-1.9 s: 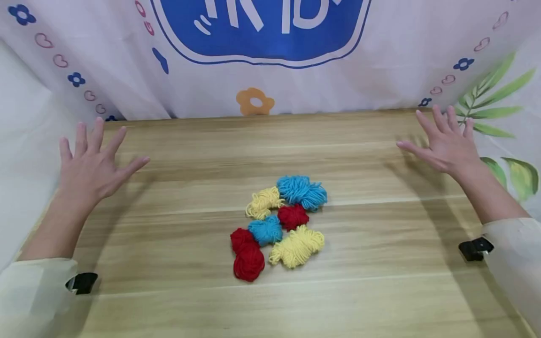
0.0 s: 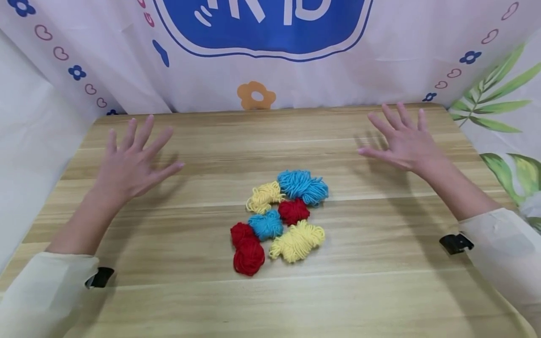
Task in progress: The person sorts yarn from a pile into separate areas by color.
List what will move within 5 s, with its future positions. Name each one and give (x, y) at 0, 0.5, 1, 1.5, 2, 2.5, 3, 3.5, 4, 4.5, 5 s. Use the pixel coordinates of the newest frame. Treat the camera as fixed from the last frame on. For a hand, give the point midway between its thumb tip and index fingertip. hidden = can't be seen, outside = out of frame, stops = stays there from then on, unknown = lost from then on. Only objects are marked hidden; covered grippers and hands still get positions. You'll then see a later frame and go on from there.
left hand: (170, 148) (189, 155) (203, 160) (212, 162) (218, 164) (225, 167) (233, 171) (243, 178) (246, 181) (252, 187) (256, 194)
right hand: (358, 130) (348, 136) (341, 142) (337, 146) (332, 150) (329, 151) (325, 155) (317, 165) (311, 173) (308, 180) (308, 185)

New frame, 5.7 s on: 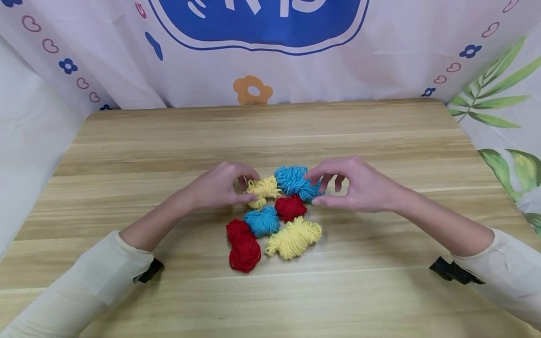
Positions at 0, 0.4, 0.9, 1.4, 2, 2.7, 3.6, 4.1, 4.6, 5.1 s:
small yellow yarn bundle: (263, 191) (261, 190) (257, 190) (254, 190) (248, 185) (241, 180) (228, 173) (221, 167) (215, 163) (208, 159)
left hand: (251, 192) (248, 192) (242, 191) (238, 189) (232, 185) (226, 180) (213, 174) (206, 168) (199, 164) (193, 161)
right hand: (302, 192) (302, 196) (301, 203) (301, 205) (299, 208) (298, 218) (297, 231) (296, 236) stops

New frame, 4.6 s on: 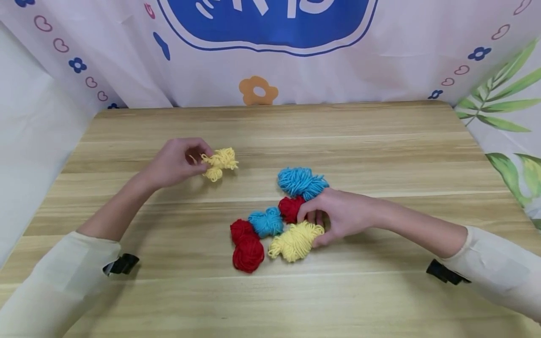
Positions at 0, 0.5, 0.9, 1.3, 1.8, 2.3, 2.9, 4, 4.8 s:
small yellow yarn bundle: (220, 162) (213, 158) (207, 156) (201, 153) (195, 151) (192, 150) (191, 151) stops
large yellow yarn bundle: (297, 240) (296, 241) (295, 242) (295, 242) (295, 239) (294, 232) (285, 216) (256, 180) (242, 167)
left hand: (205, 164) (198, 161) (191, 157) (185, 155) (178, 152) (176, 152) (175, 151) stops
right hand: (299, 239) (300, 237) (300, 236) (300, 235) (301, 233) (302, 224) (297, 206) (265, 174) (252, 162)

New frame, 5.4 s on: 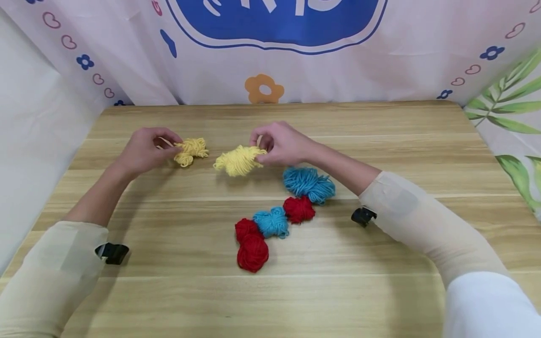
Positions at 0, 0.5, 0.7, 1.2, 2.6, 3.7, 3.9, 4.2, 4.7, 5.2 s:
large yellow yarn bundle: (239, 161) (235, 153) (232, 154) (228, 151) (217, 149) (216, 151) (227, 149) stops
left hand: (174, 148) (174, 147) (173, 147) (171, 148) (171, 152) (183, 159) (186, 162) (192, 165) (200, 170) (209, 171)
right hand: (248, 156) (242, 150) (239, 150) (235, 147) (223, 146) (226, 148) (228, 149) (232, 151) (243, 155) (256, 159)

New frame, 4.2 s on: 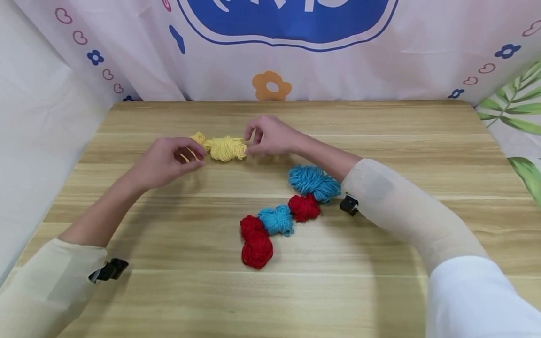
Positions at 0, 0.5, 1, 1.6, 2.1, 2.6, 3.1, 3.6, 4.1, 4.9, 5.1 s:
large blue yarn bundle: (314, 183) (314, 183) (314, 183) (314, 183) (314, 183) (314, 183) (314, 183) (316, 182) (315, 181) (318, 166) (319, 162)
left hand: (199, 161) (206, 166) (215, 167) (221, 168) (226, 167) (234, 166) (237, 168) (241, 168) (243, 168) (247, 171) (249, 172)
right hand: (239, 148) (249, 152) (262, 156) (282, 158) (297, 160) (309, 167) (314, 181) (318, 185) (321, 185) (323, 171) (323, 167)

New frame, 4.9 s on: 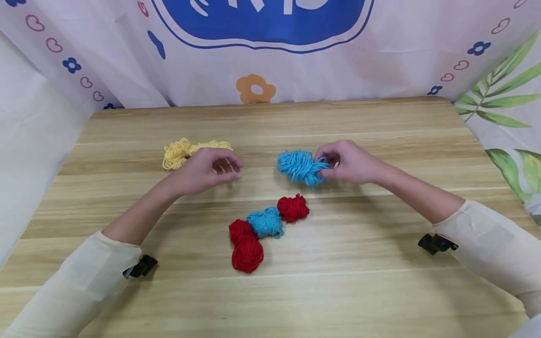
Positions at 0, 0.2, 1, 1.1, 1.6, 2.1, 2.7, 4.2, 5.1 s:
large blue yarn bundle: (303, 167) (303, 163) (305, 152) (305, 151) (304, 149) (304, 147) (306, 143) stops
small blue yarn bundle: (265, 223) (265, 223) (265, 223) (265, 223) (265, 223) (265, 223) (265, 223) (267, 214) (267, 194)
left hand: (233, 174) (235, 175) (242, 180) (244, 182) (253, 192) (260, 206) (265, 218) (264, 213) (263, 191)
right hand: (309, 171) (309, 167) (311, 158) (310, 157) (308, 155) (309, 152) (309, 148) stops

